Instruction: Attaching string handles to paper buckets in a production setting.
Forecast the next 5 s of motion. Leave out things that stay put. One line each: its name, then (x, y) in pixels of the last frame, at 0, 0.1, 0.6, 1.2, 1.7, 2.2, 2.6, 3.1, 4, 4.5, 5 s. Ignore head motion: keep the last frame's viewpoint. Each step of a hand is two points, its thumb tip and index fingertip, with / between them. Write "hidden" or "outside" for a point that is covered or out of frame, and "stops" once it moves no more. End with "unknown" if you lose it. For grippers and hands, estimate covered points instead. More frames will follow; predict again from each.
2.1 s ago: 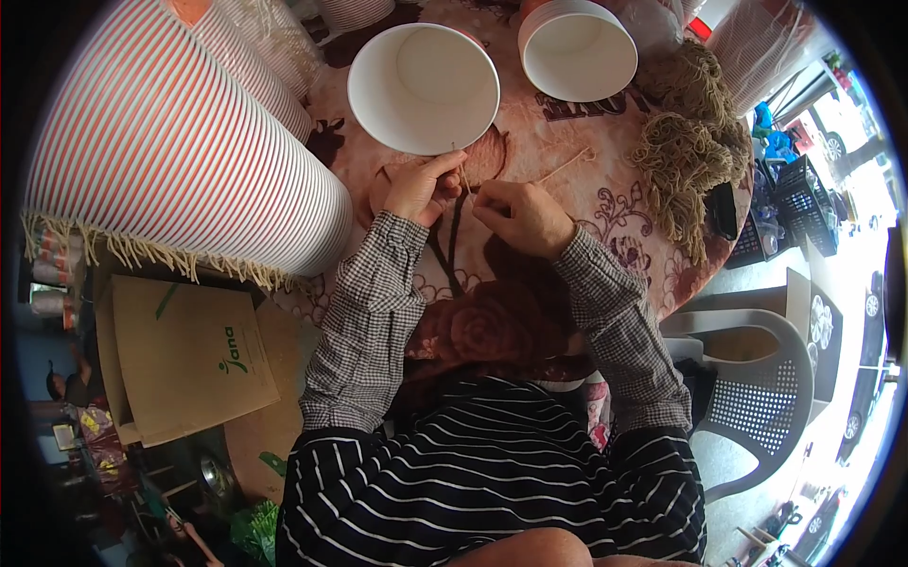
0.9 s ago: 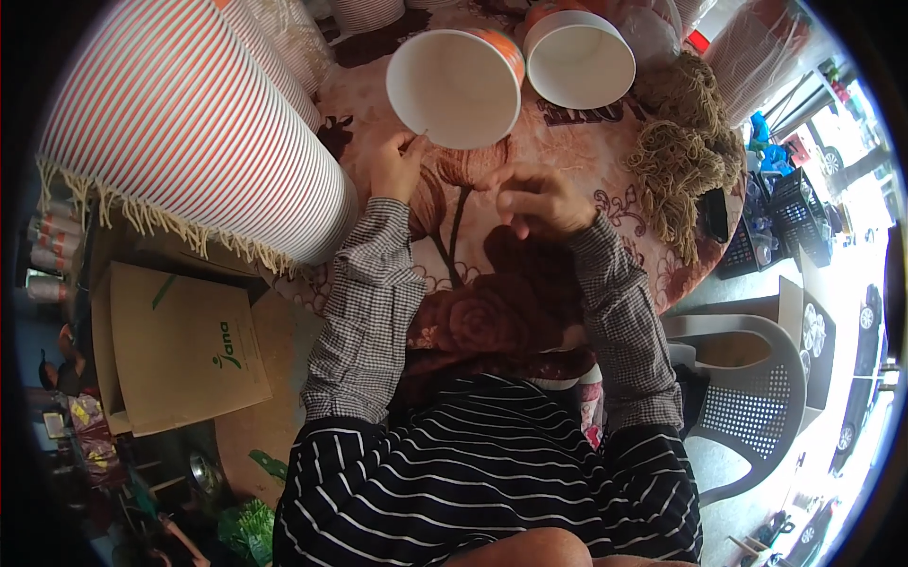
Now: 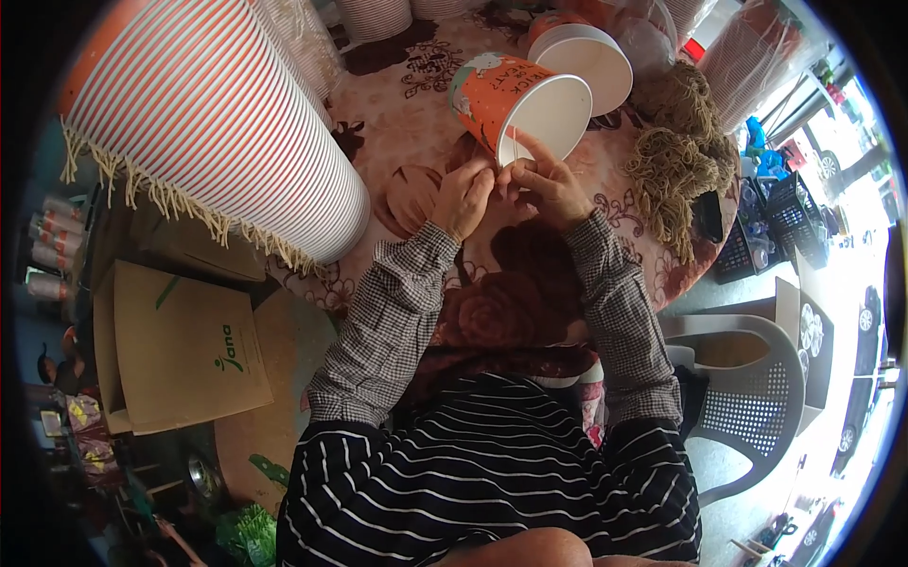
orange paper bucket: (521, 109) (517, 107) (527, 111) (520, 100) (531, 107) (535, 103) (530, 112) (527, 118) (527, 129) stops
piece of jute string: (512, 150) (509, 149) (488, 160) (503, 148) (536, 167) (548, 157) (537, 177) (526, 192) (508, 321) (508, 313) (510, 302)
left hand: (493, 168)/(501, 173) (488, 168)/(496, 166) (491, 157)/(482, 167) (481, 150)/(505, 176) (498, 211)/(499, 224) (487, 215)/(487, 225) (494, 208)/(494, 219) (495, 221)/(496, 231) (428, 350)/(460, 371) (460, 360)/(453, 359) (454, 364)/(450, 361)
right hand: (518, 169)/(509, 133) (516, 170)/(506, 134) (498, 191)/(485, 151) (515, 167)/(502, 133) (567, 138)/(557, 124) (587, 137)/(581, 126) (584, 142)/(577, 134) (558, 155)/(552, 148) (486, 364)/(486, 358) (498, 359)/(494, 343) (471, 370)/(474, 358)

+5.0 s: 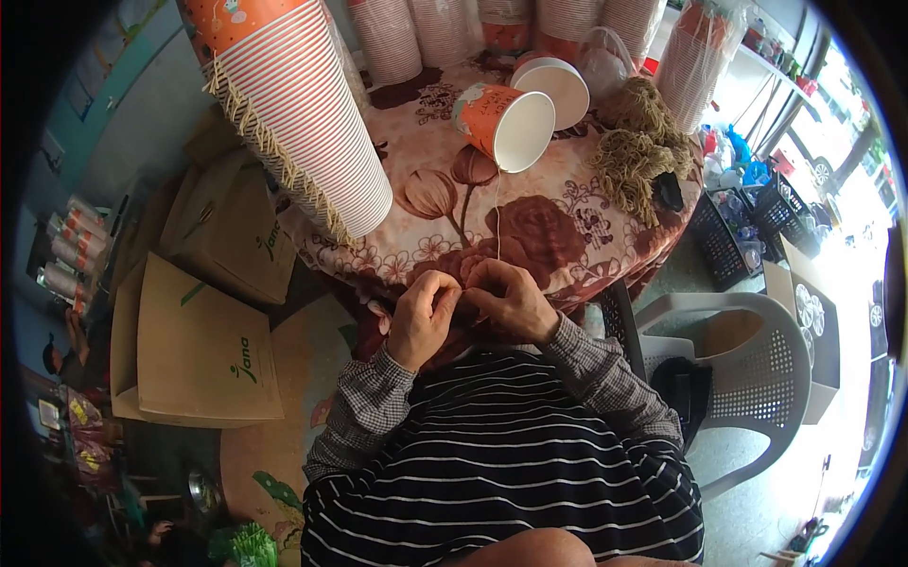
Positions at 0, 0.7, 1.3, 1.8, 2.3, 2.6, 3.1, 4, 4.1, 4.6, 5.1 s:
orange paper bucket: (505, 126) (505, 126) (507, 126) (455, 134) (423, 257) (410, 308) (471, 359) (463, 361) (463, 362) (466, 362) (475, 365)
piece of jute string: (498, 235) (501, 224) (514, 234) (544, 239) (412, 316) (375, 302) (463, 311) (447, 326) (446, 327) (445, 326) (450, 314)
left hand: (457, 287)/(454, 284) (485, 256)/(485, 248) (506, 114)/(495, 85) (401, 153)/(401, 115) (384, 211)/(404, 182) (421, 228)/(437, 218) (410, 275)/(418, 256) (458, 353)/(464, 338) (459, 354)/(464, 336) (464, 355)/(470, 336) (485, 343)/(494, 326)
right hand: (471, 294)/(473, 287) (504, 265)/(507, 258) (566, 256)/(568, 250) (638, 222)/(637, 220) (531, 265)/(524, 250) (462, 248)/(460, 242) (506, 297)/(506, 291) (505, 363)/(506, 355) (505, 364)/(505, 358) (506, 362)/(508, 354) (505, 362)/(506, 349)

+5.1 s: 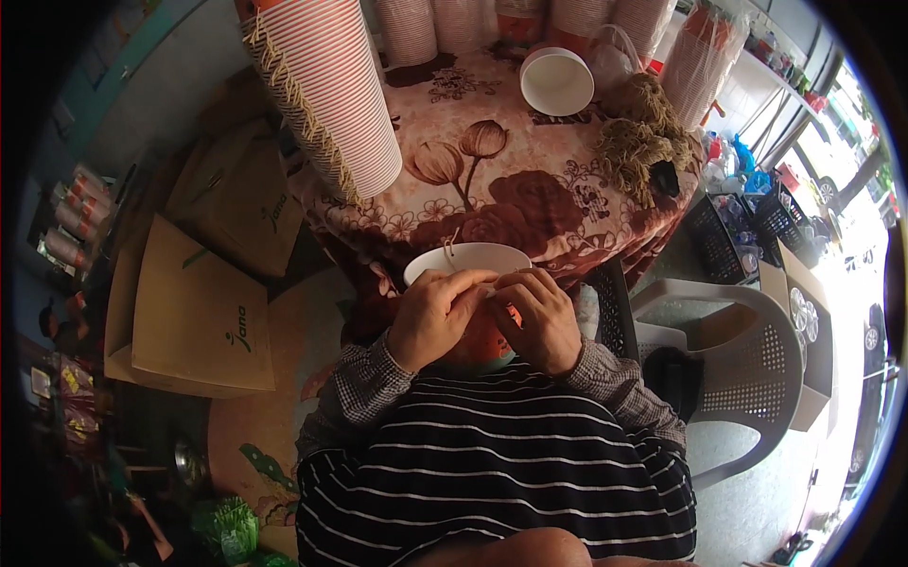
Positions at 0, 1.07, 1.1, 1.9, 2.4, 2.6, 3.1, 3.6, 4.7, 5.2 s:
orange paper bucket: (472, 308) (486, 313) (486, 313) (485, 312) (494, 309) stops
piece of jute string: (451, 258) (500, 282) (500, 282) (510, 278) (512, 271) (511, 274) (514, 275) (514, 277) (524, 274) (508, 276)
left hand: (483, 288)/(493, 272) (501, 275)/(495, 238) (502, 274)/(496, 237) (509, 274)/(511, 235) (506, 270)/(503, 261) (505, 270)/(503, 262) (508, 271)/(508, 267) (510, 272)/(509, 271) (512, 280)/(511, 280) (500, 263)/(503, 256)
right hand: (501, 310)/(503, 295) (521, 282)/(518, 254) (520, 284)/(515, 253) (523, 261)/(519, 263) (538, 254)/(532, 255) (537, 261)/(523, 253) (541, 265)/(534, 254) (531, 267)/(529, 261) (539, 264)/(562, 248) (523, 281)/(542, 256)

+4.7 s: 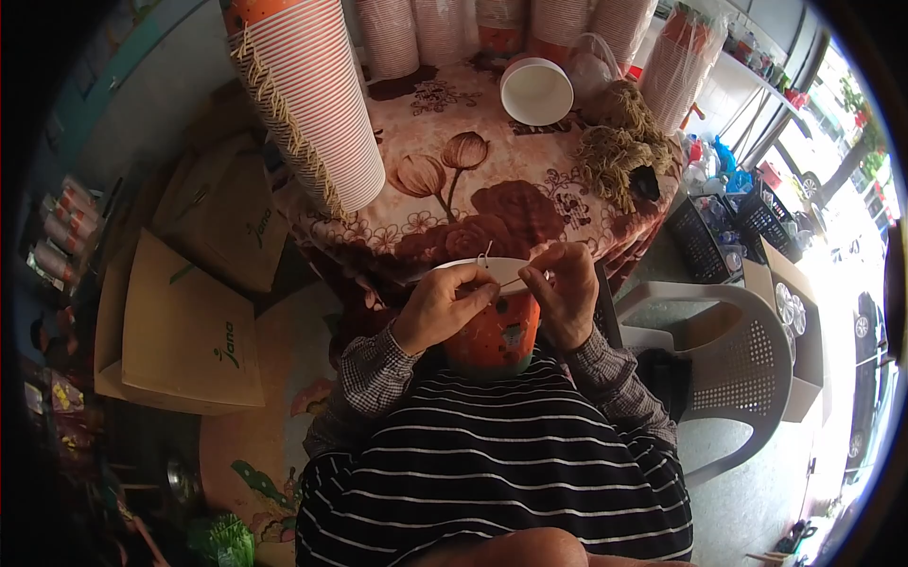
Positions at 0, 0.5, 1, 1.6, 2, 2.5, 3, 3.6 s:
left hand: (497, 288)/(496, 288) (485, 271)/(487, 265) (502, 284)/(507, 272) (500, 286)/(496, 280) (506, 278)/(512, 270) (510, 291)/(510, 282) (501, 276)/(502, 273) (499, 275)/(497, 270)
right hand: (523, 272)/(545, 255) (508, 289)/(525, 264) (514, 285)/(534, 266) (532, 263)/(547, 246) (519, 278)/(535, 260) (513, 283)/(531, 274) (515, 276)/(509, 261) (509, 283)/(517, 279)

